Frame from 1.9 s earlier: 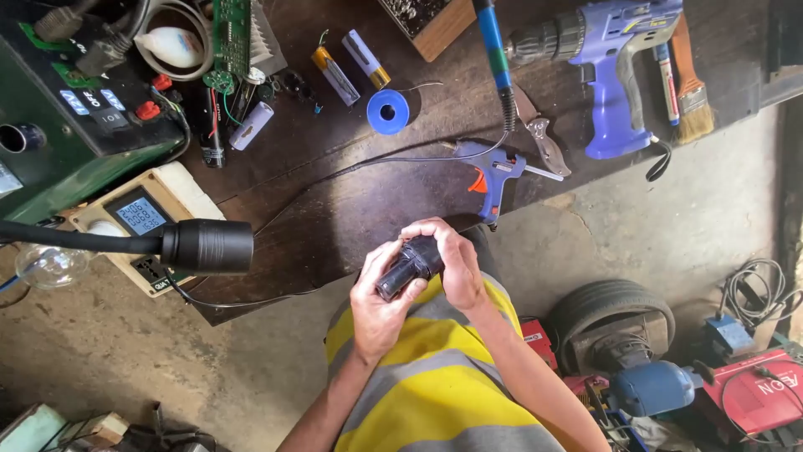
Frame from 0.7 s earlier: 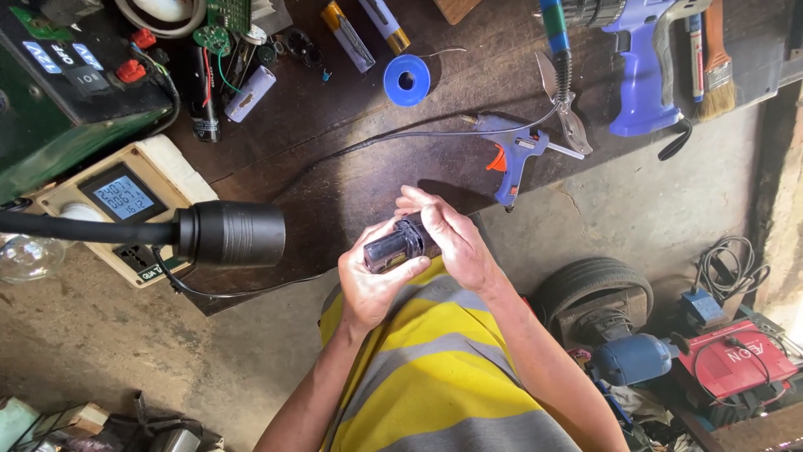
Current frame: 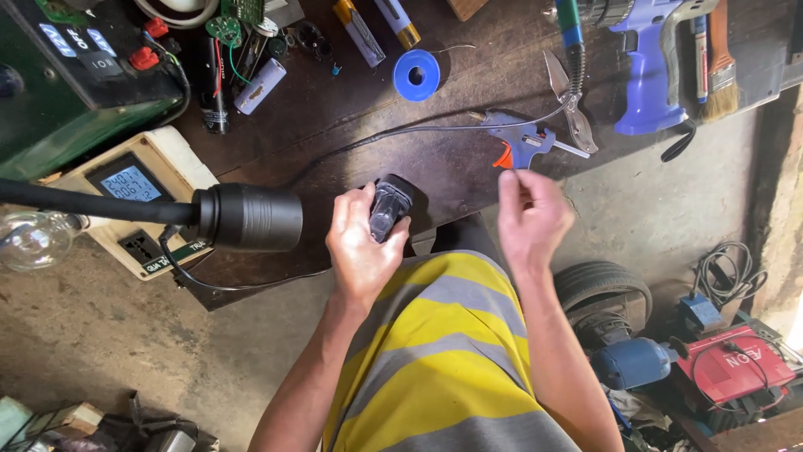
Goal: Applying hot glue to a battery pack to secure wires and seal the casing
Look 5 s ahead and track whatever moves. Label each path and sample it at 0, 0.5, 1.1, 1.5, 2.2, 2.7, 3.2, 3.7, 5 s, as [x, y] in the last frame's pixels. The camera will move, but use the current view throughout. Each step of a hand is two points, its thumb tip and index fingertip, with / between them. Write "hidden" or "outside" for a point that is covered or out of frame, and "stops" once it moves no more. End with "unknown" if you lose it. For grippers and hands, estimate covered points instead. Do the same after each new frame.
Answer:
black battery pack: [389, 207] [395, 211] [386, 223] stops
blue hot glue gun: [521, 139] [517, 153] [470, 234] [453, 237] [453, 228] [454, 231] [452, 227] [459, 235] [453, 237]
left hand: [403, 220]/[373, 184] [408, 222]/[383, 183] [405, 237]/[380, 199] stops
right hand: [510, 176]/[511, 174] [504, 185]/[516, 184] [463, 262]/[455, 249] [465, 255]/[454, 254] [460, 249]/[457, 268] [467, 251]/[459, 249] [458, 245]/[458, 269] [469, 257]/[464, 249] [459, 255]/[458, 242]

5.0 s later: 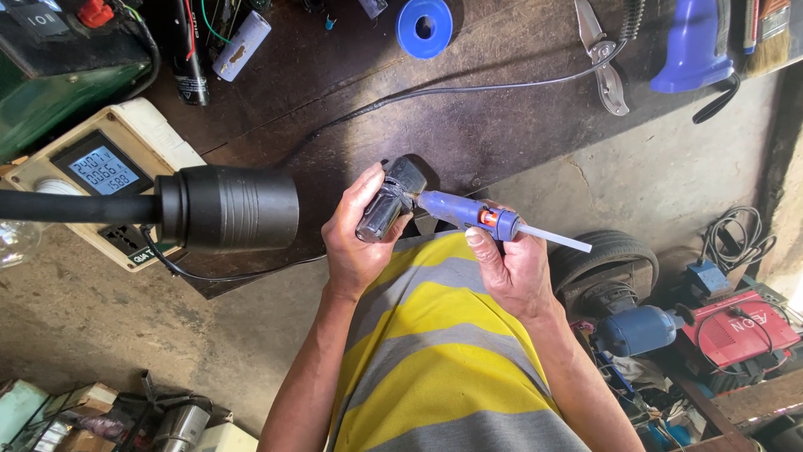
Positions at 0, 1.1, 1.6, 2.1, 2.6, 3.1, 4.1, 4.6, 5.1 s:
black battery pack: [390, 200] [392, 200] [392, 199] [392, 198] [391, 191] [388, 184] stops
left hand: [414, 212]/[384, 172] [414, 212]/[384, 173] [413, 212]/[385, 174] [414, 211]/[382, 172] [413, 206]/[376, 163] [408, 200]/[370, 157] [395, 197]/[366, 159] [396, 198]/[366, 161] [402, 196]/[377, 156]
right hand: [477, 235]/[474, 220] [474, 237]/[473, 222] [477, 234]/[477, 220] [476, 233]/[480, 215] [480, 236]/[482, 219] [478, 231]/[475, 215] [462, 241]/[473, 208] [462, 235]/[475, 204] [467, 220]/[478, 192]

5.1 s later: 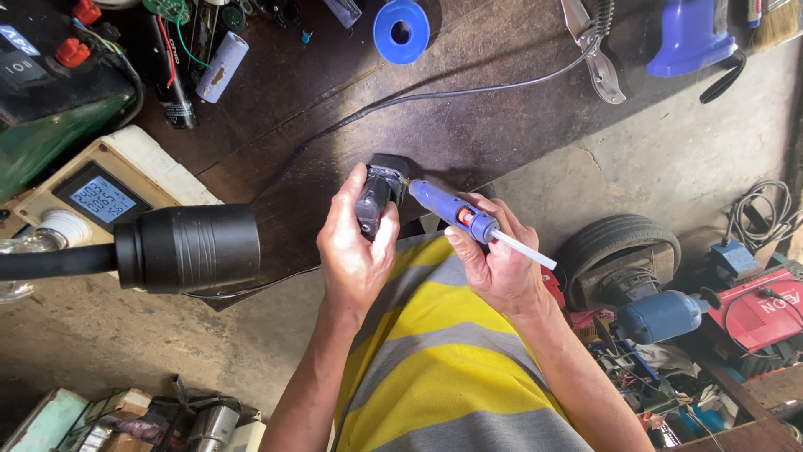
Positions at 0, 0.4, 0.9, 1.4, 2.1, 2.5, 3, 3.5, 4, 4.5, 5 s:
black battery pack: [380, 192] [387, 192] [393, 190] [395, 193] [394, 182] [398, 180] [394, 192] [392, 185] [393, 190] [406, 172] [418, 169]
blue hot glue gun: [454, 210] [456, 208] [464, 202] [482, 192] [487, 158] [462, 164] [449, 175] [437, 179] [432, 181] [446, 170] [525, 187]
left hand: [391, 206]/[362, 168] [398, 203]/[370, 164] [402, 202]/[375, 162] [414, 194]/[380, 161] [414, 190]/[377, 180] [408, 194]/[378, 181] [367, 200]/[369, 198] [377, 185]/[381, 149] [378, 184]/[382, 153] [373, 132]/[400, 143] [385, 126]/[417, 143]
right hand: [454, 228]/[465, 198] [457, 229]/[466, 198] [467, 219]/[472, 198] [492, 203]/[480, 239] [438, 188]/[452, 172] [411, 191]/[438, 168] [407, 187]/[440, 169] [410, 187]/[435, 172] [410, 195]/[430, 173] [423, 176]/[439, 174] [523, 196]/[510, 239]

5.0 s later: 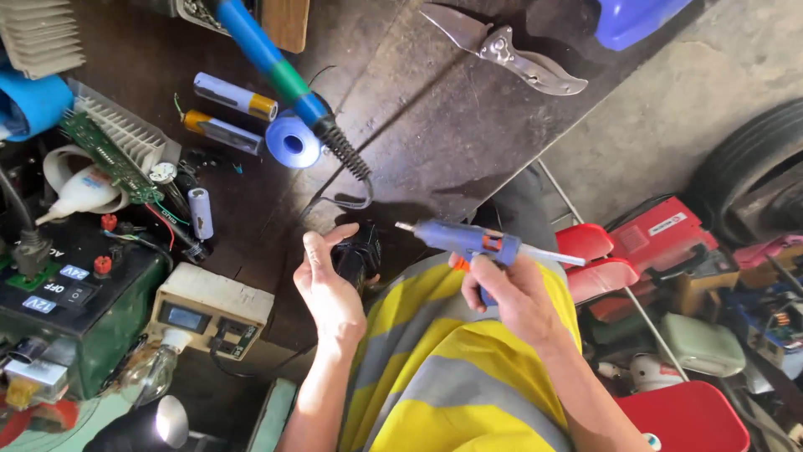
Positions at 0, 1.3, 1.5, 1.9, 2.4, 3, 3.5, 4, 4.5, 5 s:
blue hot glue gun: [468, 242] [446, 250] [434, 254] [421, 244] [426, 246] [440, 269] [430, 267] [424, 287] [425, 284] [413, 271]
left hand: [305, 237]/[352, 227] [303, 239]/[355, 222] [297, 245]/[351, 224] [285, 249]/[345, 226] [286, 247]/[343, 225] [292, 247]/[346, 224] [293, 247]/[347, 225] [292, 244]/[346, 225] [290, 243]/[346, 223] [286, 248]/[331, 230]
right hand: [463, 257]/[461, 305] [451, 263]/[450, 299] [441, 270]/[444, 305] [427, 260]/[436, 312] [431, 259]/[442, 306] [438, 285]/[449, 324] [437, 282]/[424, 264] [424, 305]/[418, 275] [425, 303]/[416, 271] [418, 289]/[410, 260]

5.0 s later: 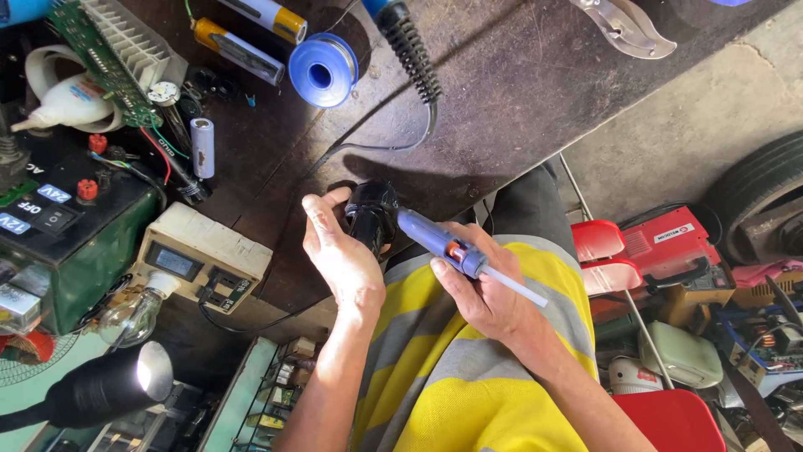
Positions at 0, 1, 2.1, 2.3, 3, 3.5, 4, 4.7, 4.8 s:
black battery pack: [369, 216] [377, 216] [394, 222] [401, 225] [425, 232] [415, 234] [397, 221] [411, 214] [414, 211]
blue hot glue gun: [442, 242] [458, 205] [519, 212] [517, 225] [522, 210] [434, 224] [494, 210] [510, 232] [514, 232]
left hand: [307, 197]/[354, 187] [327, 188]/[365, 176] [379, 187]/[392, 204] [378, 188]/[404, 192] [414, 201]/[429, 203] [396, 182]/[403, 188] [345, 201]/[374, 194] [360, 193]/[379, 189] [364, 190]/[381, 187]
right hand: [445, 262]/[439, 230] [401, 229]/[409, 208] [479, 224]/[480, 219] [533, 233]/[488, 231] [478, 248]/[497, 216] [400, 269]/[434, 224] [481, 253]/[485, 226] [516, 248]/[517, 294] [519, 247]/[518, 293]

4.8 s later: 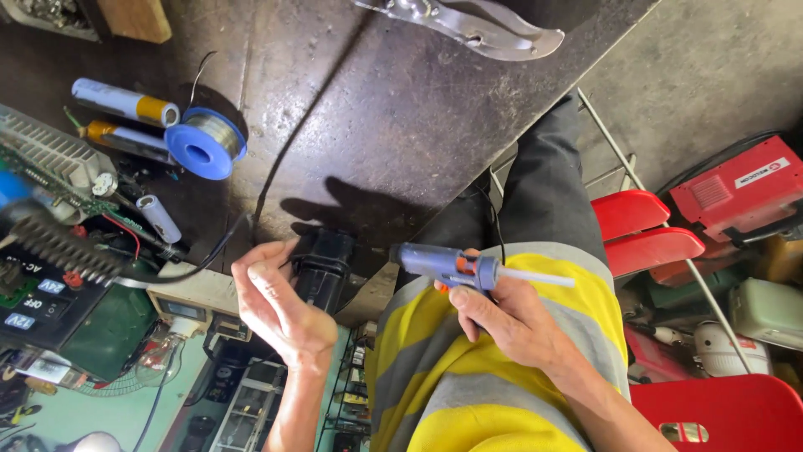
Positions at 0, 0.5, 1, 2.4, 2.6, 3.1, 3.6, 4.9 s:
blue hot glue gun: [448, 266] [455, 273] [458, 270] [401, 268] [408, 272] [397, 266] [414, 279] [397, 264]
left hand: [250, 267]/[285, 250] [266, 259]/[299, 234] [272, 251]/[318, 234] [225, 288]/[291, 252] [225, 290]/[291, 252] [228, 283]/[290, 247] stops
right hand: [449, 287]/[460, 333] [465, 292]/[465, 294] [462, 292]/[454, 295] [414, 295]/[415, 313] [418, 296]/[417, 305] [403, 289]/[400, 284] [421, 300]/[417, 289] [402, 288]/[398, 284]

